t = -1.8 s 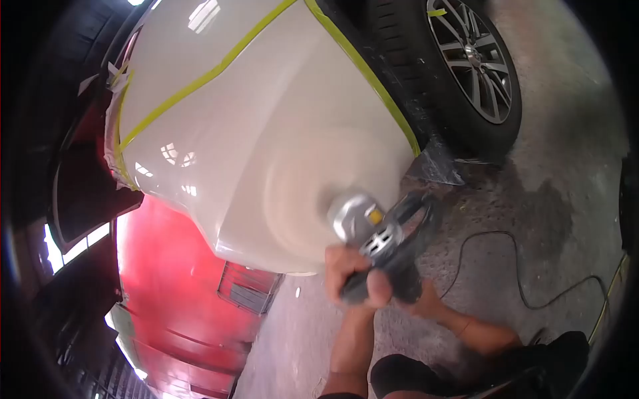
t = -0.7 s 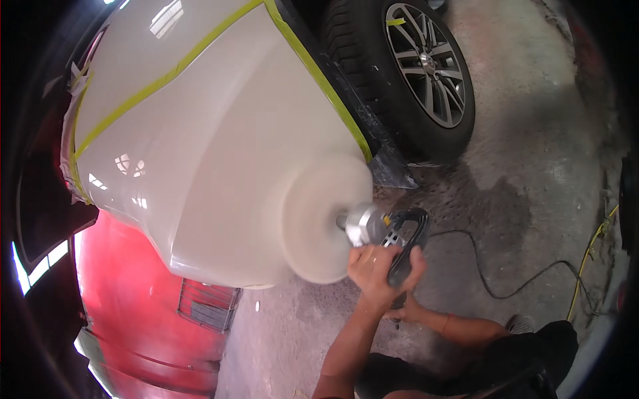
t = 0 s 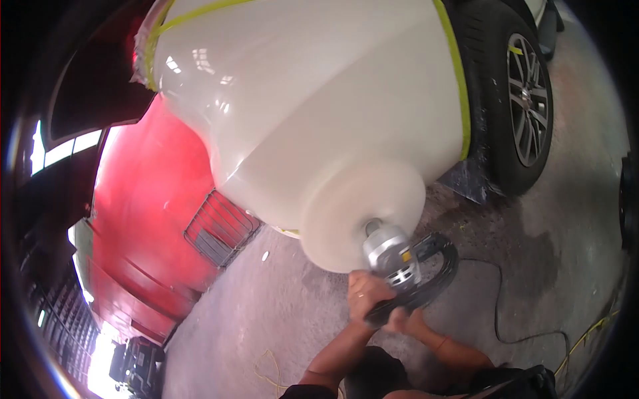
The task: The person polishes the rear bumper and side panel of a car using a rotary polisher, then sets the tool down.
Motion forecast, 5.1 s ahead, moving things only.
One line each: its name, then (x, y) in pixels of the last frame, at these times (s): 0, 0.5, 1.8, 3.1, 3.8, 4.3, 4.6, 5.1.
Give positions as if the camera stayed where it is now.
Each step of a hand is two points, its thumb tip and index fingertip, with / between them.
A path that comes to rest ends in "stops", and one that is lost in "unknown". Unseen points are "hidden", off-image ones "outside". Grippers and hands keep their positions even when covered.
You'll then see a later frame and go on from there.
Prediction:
rotary polisher with white pad: (392, 259) (308, 292) (384, 174) (365, 282) (468, 187) (316, 275) (324, 247) (434, 114)
left hand: (408, 300)/(393, 294) (270, 334)/(282, 295) (405, 234)/(380, 194) (399, 317)/(388, 317) (504, 216)/(499, 216) (316, 338)/(320, 316) (317, 319)/(325, 298) (468, 130)/(456, 136)
right hand: (388, 317)/(394, 299) (359, 318)/(362, 303) (418, 286)/(422, 264) (384, 330)/(384, 312) (419, 293)/(425, 284) (381, 316)/(382, 292) (395, 310)/(396, 285) (440, 253)/(443, 235)

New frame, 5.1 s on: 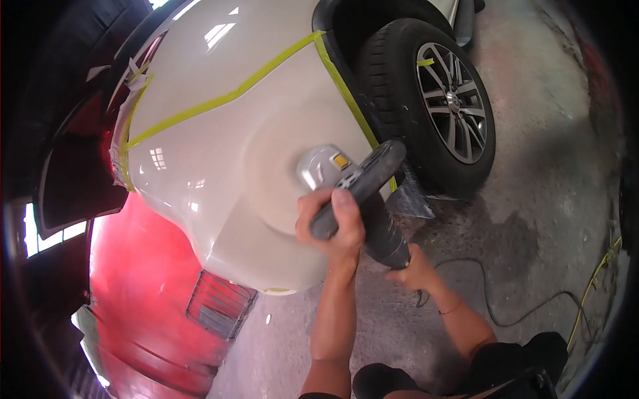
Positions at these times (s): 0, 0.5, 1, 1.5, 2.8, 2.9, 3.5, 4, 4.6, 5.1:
rotary polisher with white pad: (335, 175) (349, 213) (264, 322) (295, 250) (318, 301) (314, 317) (267, 333) (320, 331) (397, 242) (339, 325)
left hand: (341, 190)/(339, 194) (360, 242)/(352, 247) (249, 367)/(260, 355) (290, 291)/(281, 289) (305, 345)/(301, 332) (295, 360)/(295, 344) (253, 366)/(253, 345) (319, 360)/(320, 346) (410, 267)/(400, 267) (346, 343)/(348, 343)
right hand: (388, 277)/(388, 261) (378, 308)/(382, 297) (348, 337)/(344, 316) (370, 317)/(369, 301) (349, 346)/(351, 335) (350, 352)/(350, 341) (333, 348)/(331, 334) (362, 365)/(360, 347) (374, 316)/(377, 302) (370, 354)/(367, 342)

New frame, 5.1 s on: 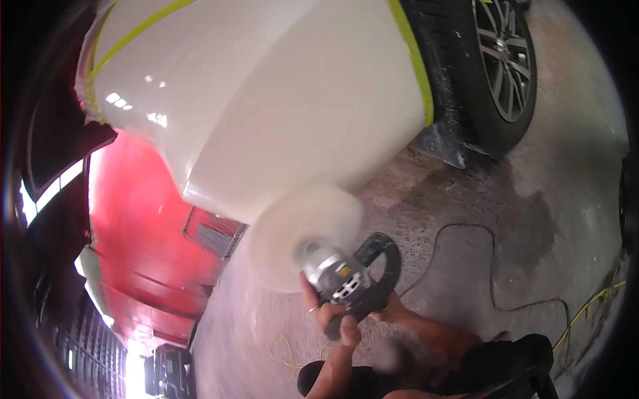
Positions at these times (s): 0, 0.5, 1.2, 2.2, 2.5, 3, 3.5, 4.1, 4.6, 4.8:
rotary polisher with white pad: (337, 277) (372, 249) (416, 176) (407, 142) (341, 169) (297, 206) (346, 115) outside outside (219, 126)
left hand: (345, 316)/(346, 309) (400, 278)/(389, 279) (459, 207)/(442, 209) (441, 187)/(422, 172) (344, 243)/(348, 213) (251, 293)/(264, 254) (355, 145)/(354, 135) outside outside (135, 167)/(154, 144)
right hand: (365, 309)/(364, 294) (380, 301)/(375, 284) (396, 269)/(399, 251) (401, 253)/(404, 241) (409, 242)/(411, 217) (425, 241)/(419, 216) (406, 244)/(410, 219) (426, 196)/(425, 167) (478, 202)/(477, 182) (412, 250)/(416, 206)

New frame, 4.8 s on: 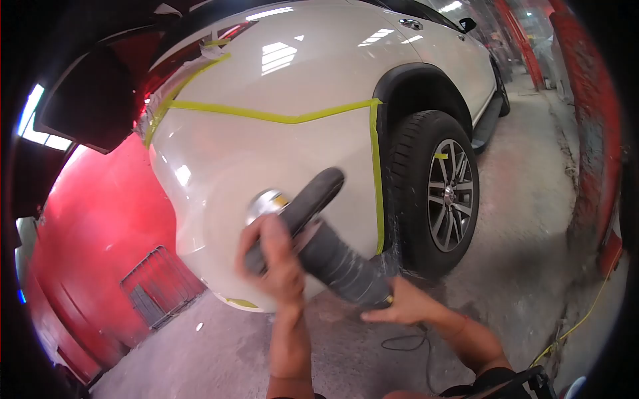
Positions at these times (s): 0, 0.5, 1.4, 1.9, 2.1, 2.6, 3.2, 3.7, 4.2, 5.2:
rotary polisher with white pad: (288, 221) (309, 242) (388, 117) (344, 164) (280, 197) (313, 205) (300, 217) (183, 290) (209, 271) (312, 200)
left hand: (269, 221)/(272, 216) (323, 200)/(311, 187) (429, 74)/(423, 85) (390, 105)/(383, 110) (315, 122)/(313, 113) (328, 112)/(331, 101) (284, 156)/(294, 136) (119, 236)/(134, 224) (155, 209)/(172, 194) (306, 146)/(307, 133)
right hand: (364, 314)/(367, 293) (358, 355)/(362, 341) (405, 222)/(398, 227) (321, 318)/(328, 308) (270, 365)/(287, 353) (309, 366)/(331, 361) (260, 339)/(289, 331) (191, 390)/(219, 383) (214, 390)/(243, 379) (249, 320)/(284, 311)

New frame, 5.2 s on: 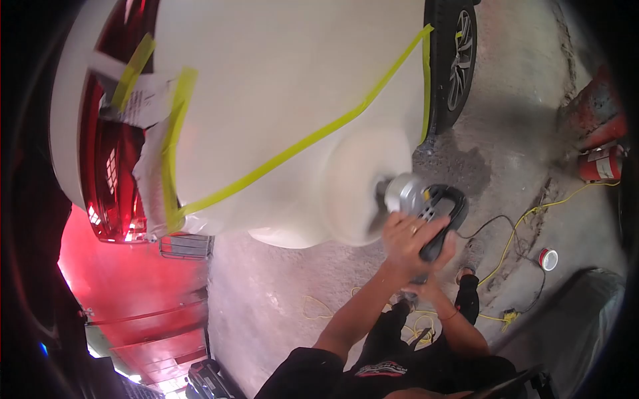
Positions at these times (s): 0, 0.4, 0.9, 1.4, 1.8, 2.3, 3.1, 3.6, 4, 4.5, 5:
rotary polisher with white pad: (411, 199) (325, 281) (358, 249) (326, 271) (282, 291) (273, 281) (279, 280) (362, 209) (395, 183) (337, 273) (294, 284)
left hand: (446, 232)/(445, 222) (338, 332)/(335, 318) (368, 315)/(369, 303) (311, 361)/(304, 342) (246, 360)/(251, 341) (250, 344)/(251, 325) (251, 358)/(250, 339) (385, 259)/(383, 240) (426, 219)/(423, 207) (300, 338)/(303, 309) (279, 318)/(276, 301)
right hand: (400, 283)/(409, 263) (363, 318)/(364, 299) (372, 295)/(376, 277) (374, 314)/(375, 294) (364, 321)/(370, 300) (363, 310)/(367, 287) (338, 323)/(340, 297) (378, 298)/(383, 282) (391, 285)/(397, 276) (371, 325)/(379, 308) (355, 331)/(367, 313)

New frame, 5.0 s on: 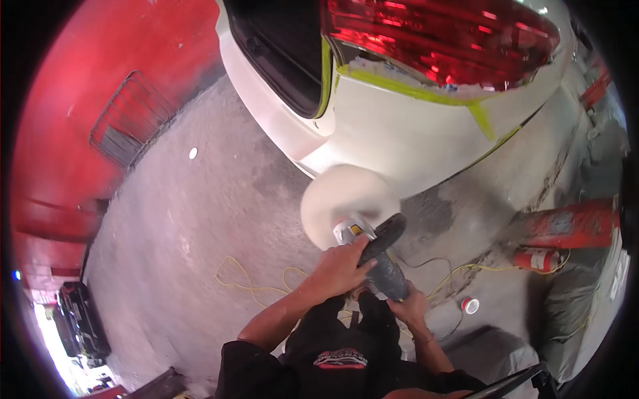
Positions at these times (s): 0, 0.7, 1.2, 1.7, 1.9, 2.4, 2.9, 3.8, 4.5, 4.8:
rotary polisher with white pad: (357, 234) (326, 224) (326, 219) (339, 206) (330, 200) (340, 203) (340, 212) (301, 209) (371, 221) (380, 216)
left hand: (378, 263)/(367, 245) (334, 239)/(326, 230) (334, 235)/(328, 223) (344, 232)/(336, 221) (333, 239)/(328, 215) (352, 245)/(344, 224) (352, 232)/(345, 216) (317, 214)/(305, 215) (395, 244)/(379, 242) (414, 250)/(397, 243)
right hand: (386, 299)/(400, 284) (381, 283)/(391, 261) (382, 282)/(393, 262) (412, 274)/(424, 248) (408, 272)/(422, 243) (404, 282)/(418, 259) (403, 279)/(411, 260) (369, 268)/(377, 251) (429, 288)/(436, 269) (448, 284)/(455, 260)

